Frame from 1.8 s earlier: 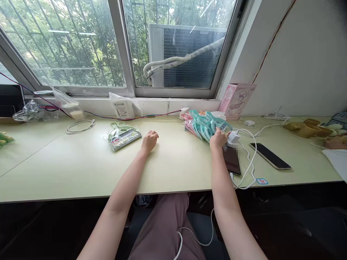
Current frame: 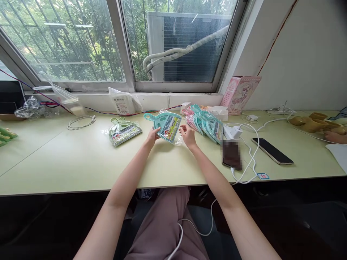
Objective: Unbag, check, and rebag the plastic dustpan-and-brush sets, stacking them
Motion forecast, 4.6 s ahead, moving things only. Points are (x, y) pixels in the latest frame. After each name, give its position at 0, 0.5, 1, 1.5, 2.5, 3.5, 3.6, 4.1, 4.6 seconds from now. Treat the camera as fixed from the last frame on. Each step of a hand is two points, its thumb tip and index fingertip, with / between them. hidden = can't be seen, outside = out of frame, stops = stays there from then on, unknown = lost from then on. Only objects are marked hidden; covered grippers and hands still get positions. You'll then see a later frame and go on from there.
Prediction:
teal plastic dustpan: (165, 125) (170, 127) (169, 127) (170, 127) (166, 143) (177, 127) (176, 126) (161, 125) (167, 135)
teal hand brush with blue bristles: (165, 124) (169, 125) (168, 126) (169, 126) (164, 143) (176, 125) (175, 124) (161, 125) (167, 133)
clear plastic bag: (167, 126) (172, 129) (171, 130) (171, 130) (163, 145) (134, 131) (129, 133) stops
colorful paper label card: (172, 128) (176, 132) (174, 133) (175, 133) (177, 143) (184, 131) (183, 130) (188, 137) hidden
left hand: (162, 127)/(160, 126) (164, 126)/(164, 128) (160, 123)/(163, 126) (160, 124)/(163, 127) (160, 129)/(160, 134) (141, 120)/(137, 115) (160, 123)/(162, 124) (150, 122)/(153, 123) (161, 126)/(162, 130)
right hand: (181, 129)/(179, 128) (184, 125)/(183, 126) (183, 125)/(181, 125) (177, 131)/(180, 125) (175, 142)/(174, 131) (184, 129)/(188, 124) (183, 129)/(186, 124) (188, 136)/(189, 133) (180, 128)/(180, 127)

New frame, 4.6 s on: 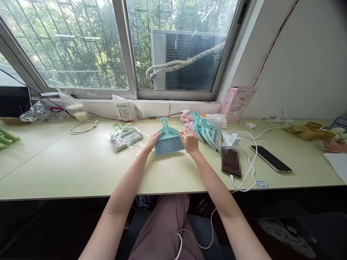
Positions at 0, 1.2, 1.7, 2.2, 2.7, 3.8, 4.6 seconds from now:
teal plastic dustpan: (168, 141) (164, 139) (159, 152) (159, 151) (159, 151) (155, 130) (177, 143)
teal hand brush with blue bristles: (168, 139) (189, 141) (184, 152) (185, 151) (185, 151) (182, 139) (177, 141)
left hand: (163, 132)/(163, 136) (159, 132)/(158, 138) (156, 142)/(152, 145) (141, 126)/(144, 129) (154, 136)/(153, 136) (144, 125)/(145, 126) (175, 136)/(175, 135)
right hand: (181, 134)/(180, 134) (193, 129)/(188, 136) (186, 139)/(187, 143) (200, 128)/(195, 132) (186, 142)/(185, 141) (189, 130)/(187, 130) (182, 133)/(183, 130)

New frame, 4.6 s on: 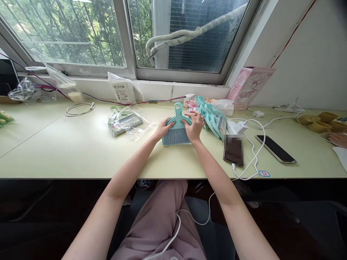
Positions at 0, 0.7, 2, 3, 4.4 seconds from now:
teal plastic dustpan: (178, 129) (178, 128) (164, 121) (174, 126) (175, 124)
teal hand brush with blue bristles: (178, 127) (178, 126) (163, 120) (173, 123) (173, 122)
colorful paper label card: hidden hidden (189, 133) (176, 132) (177, 131)
left hand: (177, 122)/(176, 120) (176, 120)/(176, 121) (161, 121)/(158, 117) (171, 125)/(170, 122) (174, 130)/(166, 116)
right hand: (184, 118)/(186, 115) (181, 120)/(183, 120) (188, 133)/(192, 125) (175, 131)/(180, 128) (176, 127)/(183, 120)

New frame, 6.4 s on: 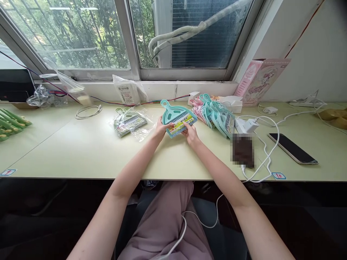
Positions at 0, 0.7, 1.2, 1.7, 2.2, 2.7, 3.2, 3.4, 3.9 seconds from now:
teal plastic dustpan: (178, 119) (180, 119) (183, 119) (184, 119) (184, 124) (184, 123) (180, 126) (184, 114) (187, 111)
teal hand brush with blue bristles: (176, 117) (179, 117) (182, 117) (183, 117) (182, 122) (182, 122) (178, 125) (182, 112) (186, 108)
clear plastic bag: (140, 126) (140, 126) (143, 124) (154, 127) (153, 126) (155, 115) (166, 113) (171, 106) (178, 97)
colorful paper label card: (181, 124) (183, 123) (186, 123) (188, 122) (191, 124) (191, 125) (187, 128) (189, 120) (190, 118)
left hand: (175, 124)/(167, 116) (168, 114)/(165, 114) (156, 126)/(155, 118) (168, 129)/(169, 125) (164, 128)/(164, 128) (161, 118)/(162, 118) (171, 122)/(171, 124) (177, 123)/(174, 118) (177, 118)/(182, 120)
right hand: (183, 122)/(184, 122) (183, 123)/(186, 122) (187, 123)/(190, 122) (188, 122)/(192, 121) (191, 125)/(193, 121) (189, 124)/(192, 118) (184, 126)/(186, 122) (187, 119)/(191, 117) (190, 117)/(193, 115)

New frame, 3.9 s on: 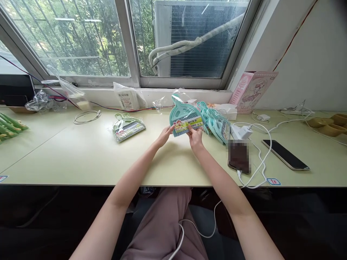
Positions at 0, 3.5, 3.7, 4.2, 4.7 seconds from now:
teal plastic dustpan: (185, 118) (178, 121) (181, 120) (183, 119) (180, 118)
teal hand brush with blue bristles: (184, 116) (176, 119) (180, 118) (183, 117) (179, 116)
clear plastic bag: (177, 105) (170, 109) (175, 112) (181, 117) (180, 118)
right hand: (187, 124)/(191, 121) (181, 127)/(184, 125) (185, 126)/(188, 125) stops

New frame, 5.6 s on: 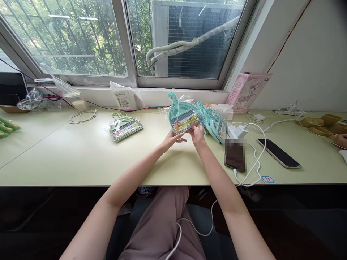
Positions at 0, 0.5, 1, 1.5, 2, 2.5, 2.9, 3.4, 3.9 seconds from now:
left hand: (185, 132)/(183, 127) (178, 129)/(174, 124) (180, 129)/(175, 123) (178, 129)/(174, 124) (179, 130)/(174, 124) (178, 130)/(173, 123) (179, 130)/(173, 124) stops
right hand: (190, 121)/(191, 119) (189, 123)/(189, 121) (188, 122)/(189, 122) (182, 127)/(185, 124) (182, 127)/(186, 124) (183, 126)/(186, 125) (182, 126)/(186, 124) (183, 125)/(187, 120) (183, 125)/(187, 121)

